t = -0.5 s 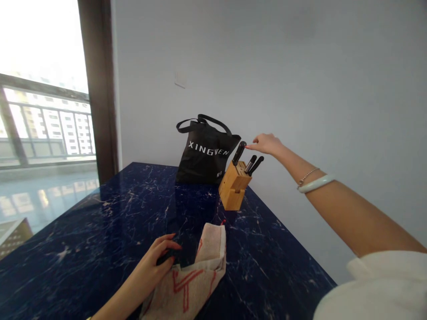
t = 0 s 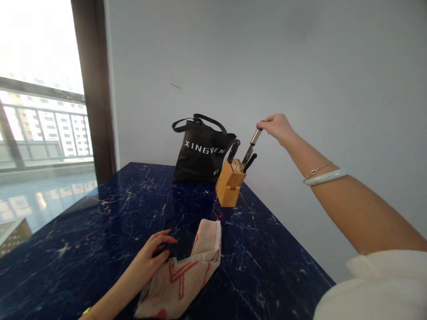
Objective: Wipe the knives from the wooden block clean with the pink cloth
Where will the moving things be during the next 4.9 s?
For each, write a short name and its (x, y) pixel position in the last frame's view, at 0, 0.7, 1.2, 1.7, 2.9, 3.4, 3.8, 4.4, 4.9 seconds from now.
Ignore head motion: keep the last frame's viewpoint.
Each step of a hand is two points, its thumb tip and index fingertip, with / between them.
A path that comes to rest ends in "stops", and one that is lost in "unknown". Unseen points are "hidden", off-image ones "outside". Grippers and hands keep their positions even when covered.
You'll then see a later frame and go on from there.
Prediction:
chef's knife with steel and black handle: (253, 143) (174, 234) (152, 221) (179, 231) (185, 229) (188, 230) (183, 244) (185, 244) (189, 244)
pink cloth with red pattern: (188, 269) (188, 269) (191, 262) (225, 219) (216, 228) (218, 230) (219, 227) (220, 225) (236, 219)
left hand: (168, 250)/(175, 245) (175, 244)/(179, 241) (155, 229)/(157, 223) (176, 240)/(178, 243) (180, 246)/(181, 250) (182, 248)/(183, 254) (184, 250)/(183, 258) (184, 252)/(186, 257) (186, 254)/(184, 263)
right hand: (257, 125)/(260, 128) (165, 278)/(160, 273) outside/(161, 297) (209, 225)/(209, 225) (186, 239)/(185, 241) (186, 238)/(186, 242) (193, 231)/(191, 233) (192, 232)/(189, 233) (211, 215)/(209, 214)

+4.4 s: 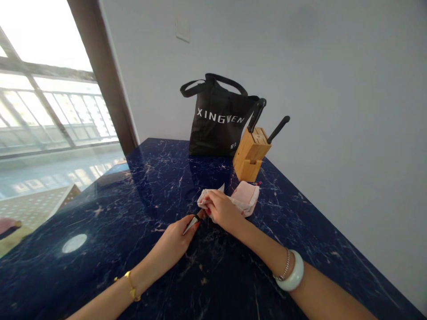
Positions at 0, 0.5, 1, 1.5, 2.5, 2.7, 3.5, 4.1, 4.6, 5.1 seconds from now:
chef's knife with steel and black handle: (201, 214) (205, 214) (202, 213) (198, 209) (202, 212) (202, 211) (195, 211) (199, 213) (193, 205) (195, 207)
pink cloth with red pattern: (238, 199) (256, 194) (243, 200) (238, 204) (247, 197) (249, 193) (233, 203) (241, 197) (244, 195) (234, 202)
left hand: (199, 223)/(202, 227) (201, 224)/(201, 232) (200, 220)/(199, 231) (198, 216)/(197, 225) (198, 218)/(199, 224) (198, 218)/(200, 224) (196, 220)/(197, 222) (198, 222)/(199, 224) (193, 212)/(194, 215) unknown
right hand: (208, 204)/(204, 204) (228, 188)/(226, 187) (210, 204)/(207, 203) (204, 210)/(203, 209) (222, 189)/(219, 189) (226, 179)/(223, 179) (199, 209)/(193, 210) (211, 190)/(208, 189) (213, 182)/(212, 181) (199, 211)/(191, 211)

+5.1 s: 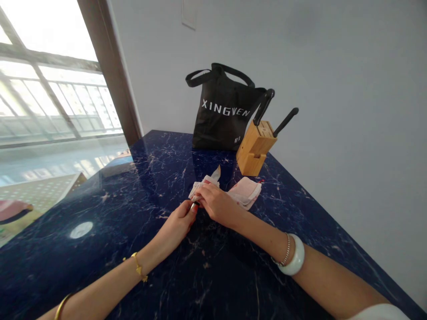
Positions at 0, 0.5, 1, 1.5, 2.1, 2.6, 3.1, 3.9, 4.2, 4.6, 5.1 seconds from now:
pink cloth with red pattern: (237, 193) (242, 190) (246, 188) (244, 189) (237, 195) (243, 190) (233, 193) (236, 195) (236, 193) (242, 190) (236, 192)
right hand: (202, 200)/(195, 200) (210, 186)/(208, 188) (219, 173)/(218, 175) (213, 184)/(209, 181) (202, 192)/(197, 192) (224, 167)/(225, 167) (199, 196)/(194, 196) (202, 197)/(198, 197) (200, 190)/(197, 191) (211, 175)/(210, 175) (200, 188)/(197, 188)

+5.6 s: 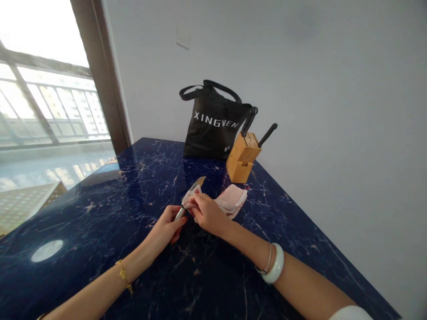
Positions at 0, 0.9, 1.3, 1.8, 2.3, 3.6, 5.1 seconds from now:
chef's knife with steel and black handle: (190, 196) (201, 184) (185, 188) (167, 185) (176, 180) (183, 184) (148, 172)
pink cloth with red pattern: (225, 201) (231, 201) (229, 202) (232, 199) (227, 199) (221, 206) (214, 206)
right hand: (194, 206)/(191, 206) (199, 185)/(195, 190) (193, 195)/(189, 201) (201, 196)/(202, 193) (186, 199)/(192, 190) (199, 209)/(196, 210) (191, 207)/(193, 183)

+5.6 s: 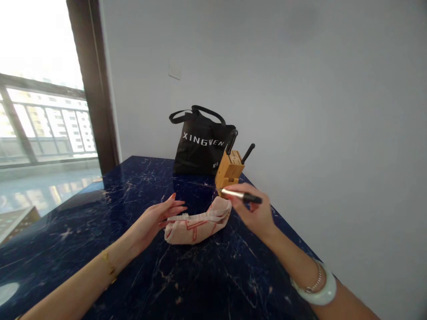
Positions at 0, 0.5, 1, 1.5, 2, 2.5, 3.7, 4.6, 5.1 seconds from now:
chef's knife with steel and black handle: (235, 194) (274, 155) (269, 149) (247, 147) (242, 154) stops
small black-handled paring knife: (248, 153) (248, 153) (248, 153) (248, 153) (247, 150) (215, 143) (175, 208) (177, 210) (178, 212)
pink cloth with red pattern: (199, 224) (199, 224) (199, 224) (199, 224) (199, 224) (199, 224) (208, 214) stops
left hand: (176, 198)/(182, 203) (165, 220)/(165, 214) (164, 220)/(166, 214) (163, 219)/(166, 216) (164, 221)/(166, 216) (163, 215)/(170, 215) (170, 225)/(170, 230) (170, 229)/(170, 231) (171, 229)/(171, 232)
right hand: (232, 196)/(226, 190) (291, 150)/(288, 153) (281, 140)/(279, 144) (241, 143)/(251, 144) (243, 140)/(245, 145) (229, 150)/(219, 141) (176, 209)/(176, 210) (180, 213)/(178, 215) (181, 212)/(179, 214)

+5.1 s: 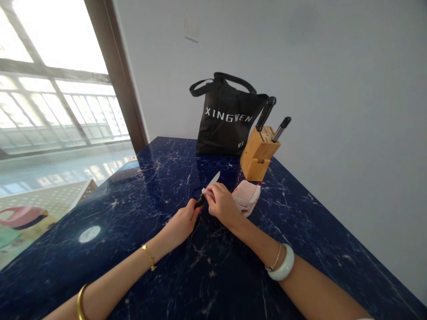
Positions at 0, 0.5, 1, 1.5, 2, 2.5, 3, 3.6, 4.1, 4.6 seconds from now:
small black-handled paring knife: (206, 192) (208, 196) (206, 193) (206, 195) (210, 196) (206, 194) (207, 196) (205, 193) (206, 196) (195, 187)
pink cloth with red pattern: (241, 199) (245, 196) (247, 196) (244, 199) (249, 195) (243, 199) (246, 198) (243, 199) (246, 198) (250, 196)
left hand: (200, 208)/(200, 210) (201, 212)/(201, 214) (199, 209)/(199, 211) (199, 209)/(199, 212) (201, 213)/(201, 215) (199, 210)/(199, 214) (200, 211)/(200, 214) (200, 210)/(200, 214) (201, 209)/(201, 213) (195, 200)/(190, 203)
right hand: (208, 193)/(207, 195) (218, 186)/(216, 188) (214, 189)/(212, 188) (208, 194)/(205, 195) (222, 182)/(220, 184) (208, 194)/(206, 196) (214, 189)/(212, 190) (208, 194)/(206, 196) (215, 188)/(213, 189) (223, 178)/(223, 178)

